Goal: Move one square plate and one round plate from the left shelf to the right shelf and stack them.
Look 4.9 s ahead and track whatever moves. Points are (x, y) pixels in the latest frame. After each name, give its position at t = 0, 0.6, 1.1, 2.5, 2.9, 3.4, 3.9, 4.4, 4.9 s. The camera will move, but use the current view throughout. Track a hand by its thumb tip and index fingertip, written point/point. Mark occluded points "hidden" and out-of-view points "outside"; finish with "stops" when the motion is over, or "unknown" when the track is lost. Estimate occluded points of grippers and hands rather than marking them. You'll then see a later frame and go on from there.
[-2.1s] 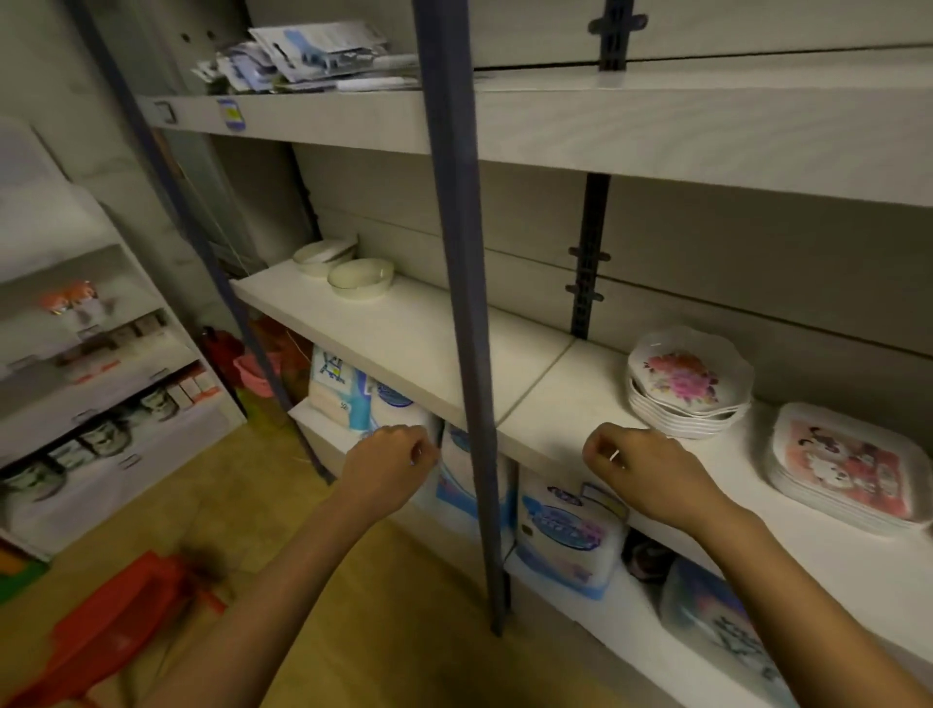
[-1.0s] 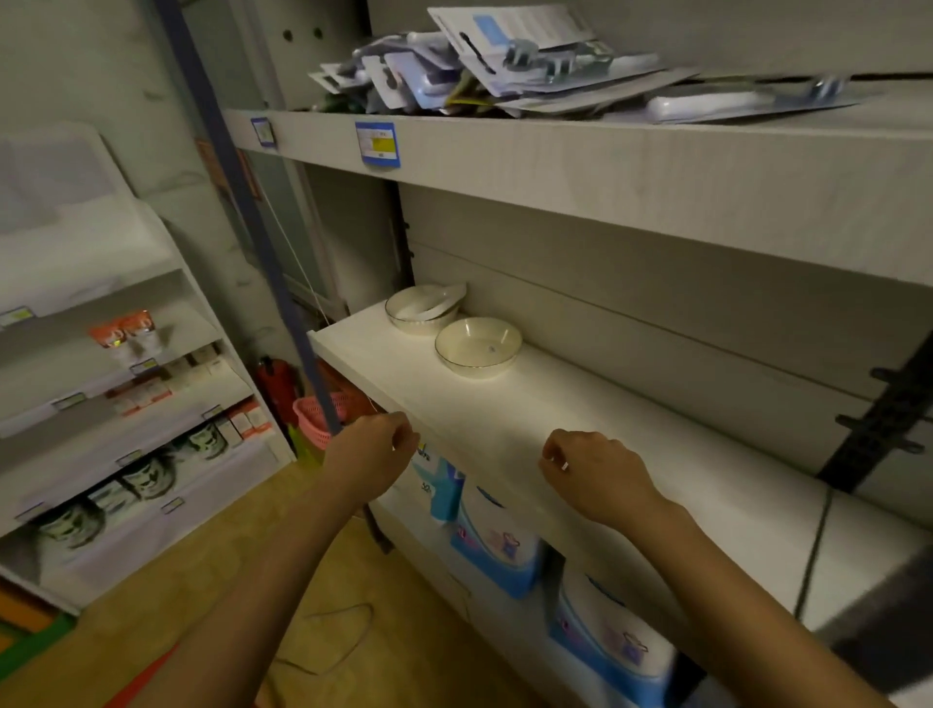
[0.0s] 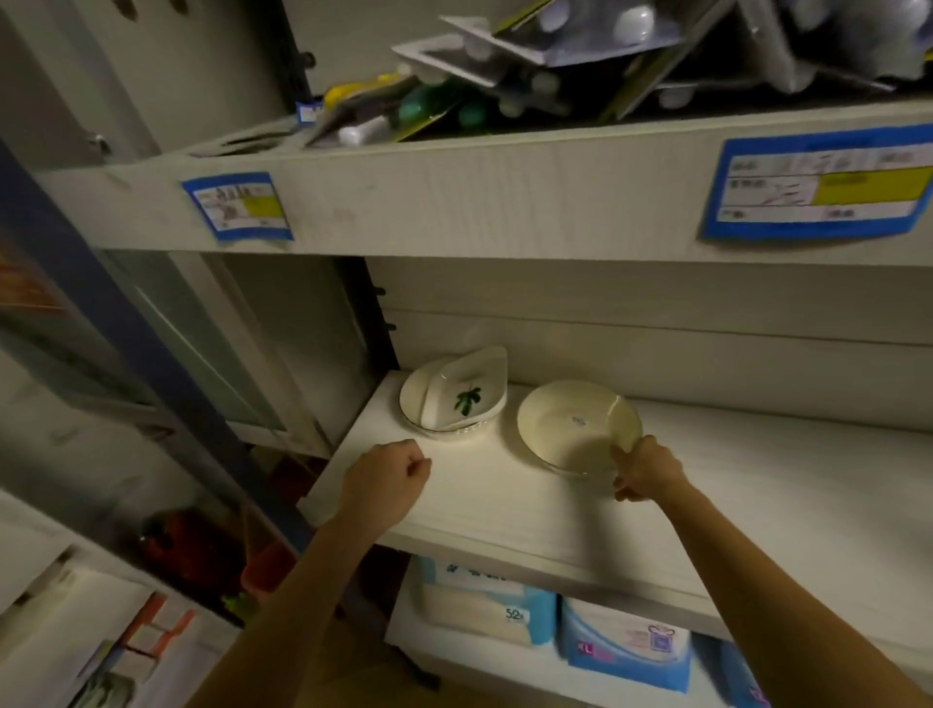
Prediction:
square white plate with leaf print: (465, 390) (466, 391) (472, 394) (887, 583) outside outside outside outside outside
round cream plate: (579, 426) (610, 446) (636, 457) outside hidden hidden hidden hidden outside
left hand: (426, 453)/(419, 467) (419, 400)/(416, 408) (425, 400)/(418, 399) (851, 554)/(833, 564) outside outside outside outside outside
right hand: (611, 446)/(626, 460) (662, 472)/(663, 472) (695, 491)/(696, 486) outside unknown

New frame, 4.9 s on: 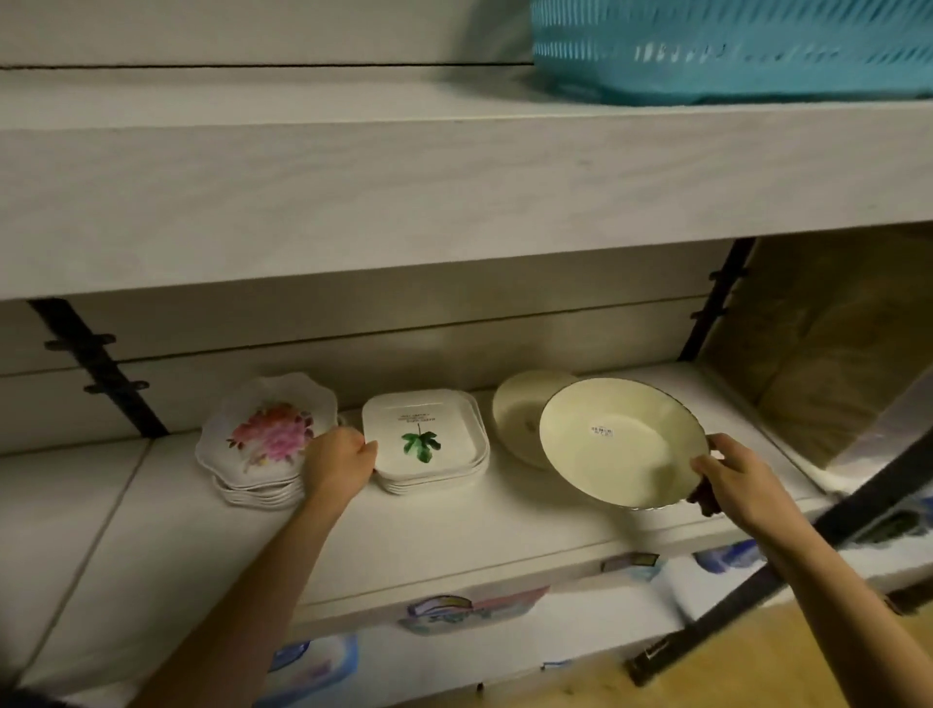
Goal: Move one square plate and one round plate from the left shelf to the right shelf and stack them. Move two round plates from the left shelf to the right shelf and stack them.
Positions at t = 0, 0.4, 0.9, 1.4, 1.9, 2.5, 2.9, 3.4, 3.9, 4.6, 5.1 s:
round cream plate: (624, 442) (605, 414) (554, 402) (553, 410) stops
left hand: (372, 440)/(365, 466) (390, 419)/(375, 445) (392, 424)/(372, 429) (343, 474)/(324, 473) (82, 636)/(78, 632) outside outside outside outside outside outside
right hand: (693, 454)/(682, 445) (669, 415)/(657, 409) (603, 410)/(611, 419) (542, 423)/(536, 412) (334, 517)/(324, 506) outside outside outside outside outside outside

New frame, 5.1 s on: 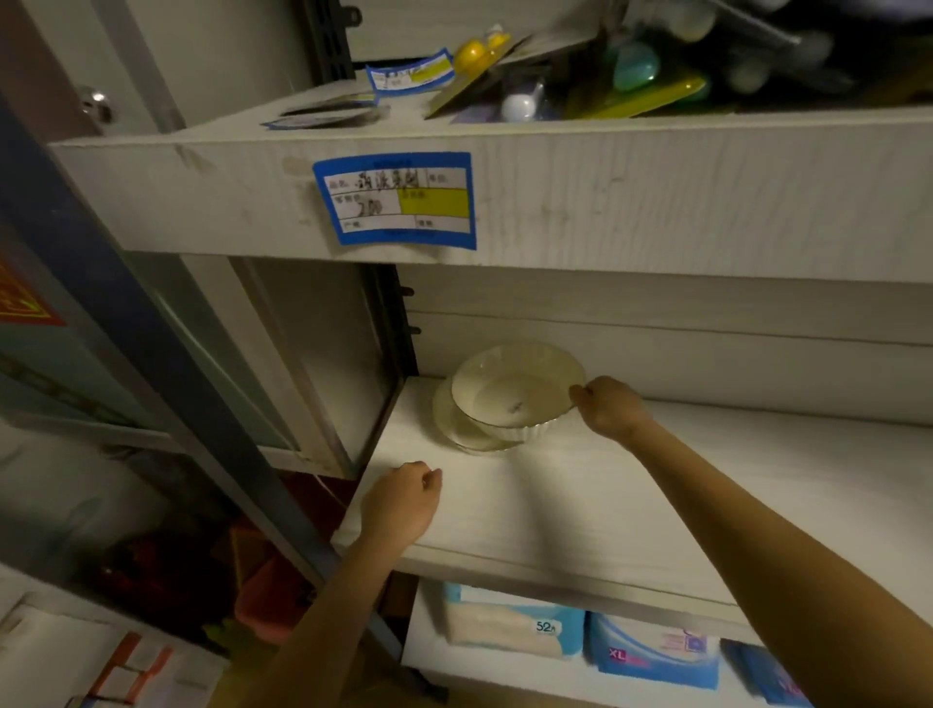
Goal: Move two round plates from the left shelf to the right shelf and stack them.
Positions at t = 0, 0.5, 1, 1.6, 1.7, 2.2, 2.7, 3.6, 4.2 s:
round cream plate: (518, 388) (719, 464) outside hidden hidden hidden hidden outside outside
round cream plate: (469, 419) (488, 408) (632, 436) outside outside outside outside outside outside
left hand: (436, 463)/(430, 488) (463, 438)/(473, 464) (573, 464)/(587, 492) outside outside outside outside outside outside
right hand: (572, 384)/(591, 414) (805, 495)/(809, 544) outside unknown

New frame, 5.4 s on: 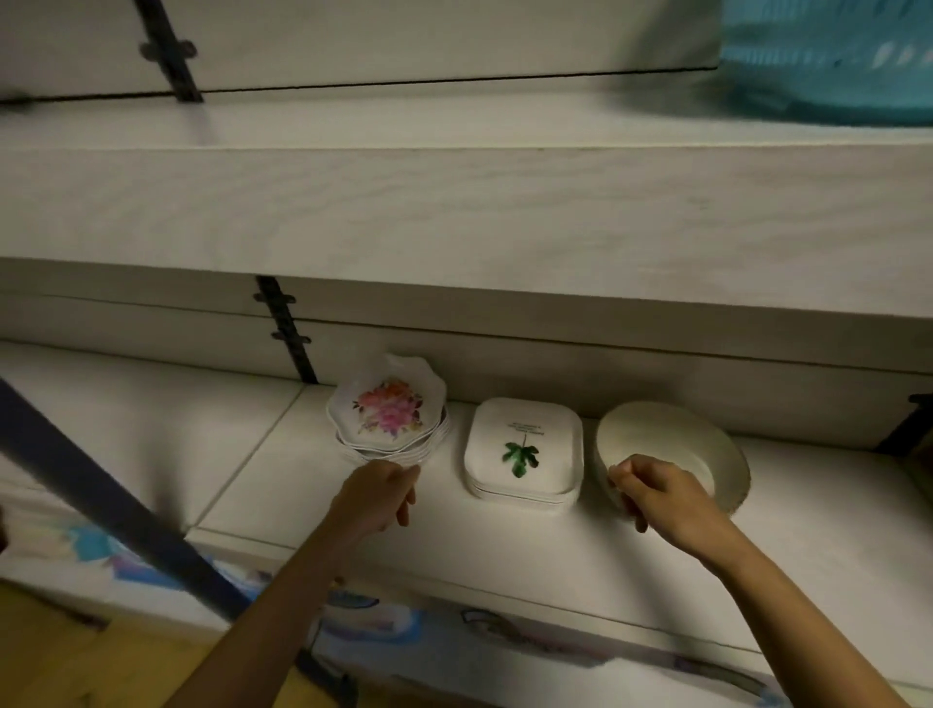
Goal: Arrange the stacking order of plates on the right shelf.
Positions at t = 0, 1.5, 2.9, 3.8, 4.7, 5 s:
stack of scalloped floral plates: (388, 409) (393, 420) (785, 520) (871, 557) stops
left hand: (418, 463)/(413, 500) (348, 420)/(358, 410) (727, 503)/(710, 516) (785, 543)/(758, 562) (623, 486)/(613, 474) (620, 490)/(611, 476)
right hand: (612, 466)/(611, 497) (398, 427)/(428, 420) (909, 572)/(897, 538) outside (715, 457)/(736, 458) (730, 476)/(738, 460)

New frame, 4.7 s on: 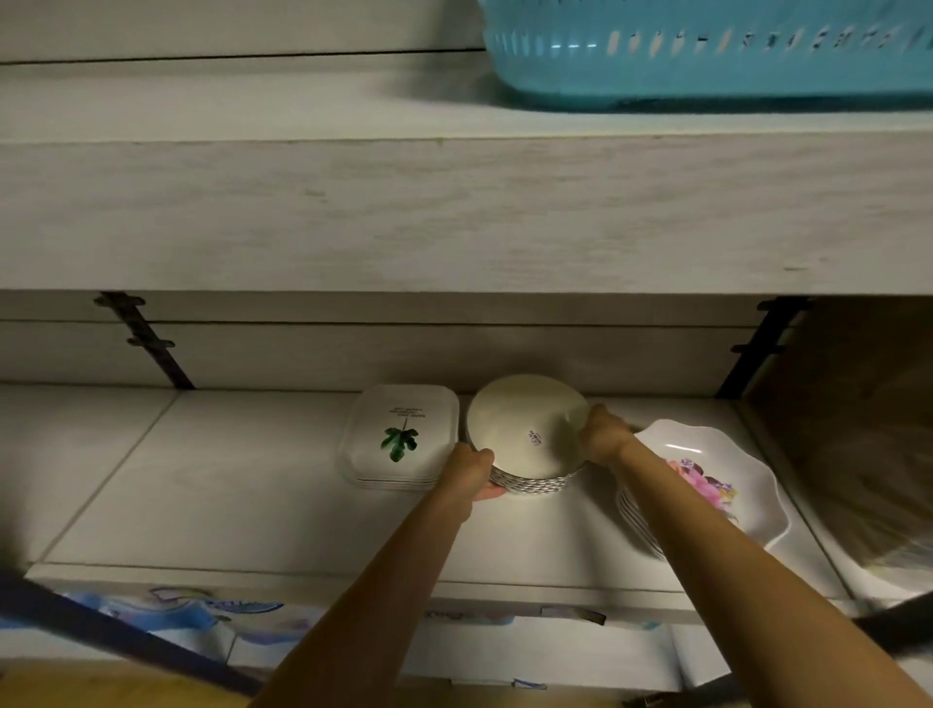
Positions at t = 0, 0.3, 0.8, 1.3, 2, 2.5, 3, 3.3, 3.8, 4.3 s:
square white plate with leaf print: (401, 434) (401, 434) (401, 434) (401, 434) (401, 434) (401, 434) (398, 430) (394, 447) (376, 491) (360, 495)
round cream plate: (529, 425) (529, 424) (423, 398) (240, 431) (204, 471) (197, 472) stops
stack of round cream plates: (529, 436) (529, 436) (422, 413) (234, 445) (198, 482) stops
stack of square white plates: (401, 441) (401, 441) (401, 441) (401, 441) (401, 441) (401, 441) (397, 441) (394, 458) (374, 503) (359, 507)
left hand: (490, 457)/(487, 447) (482, 462)/(481, 449) (355, 433)/(364, 430) (158, 460)/(177, 454) (124, 505)/(151, 496) (248, 416)/(260, 386) (344, 451)/(361, 444) (336, 478)/(357, 470) (321, 521)/(348, 510) (426, 482)/(438, 447)
right hand: (570, 420)/(593, 418) (578, 436)/(590, 420) (482, 423)/(489, 397) (269, 464)/(302, 434) (219, 506)/(258, 469) (390, 443)/(402, 425) (440, 456)/(450, 444) (439, 477)/(443, 467) (430, 520)/(433, 516) (625, 525)/(634, 500)

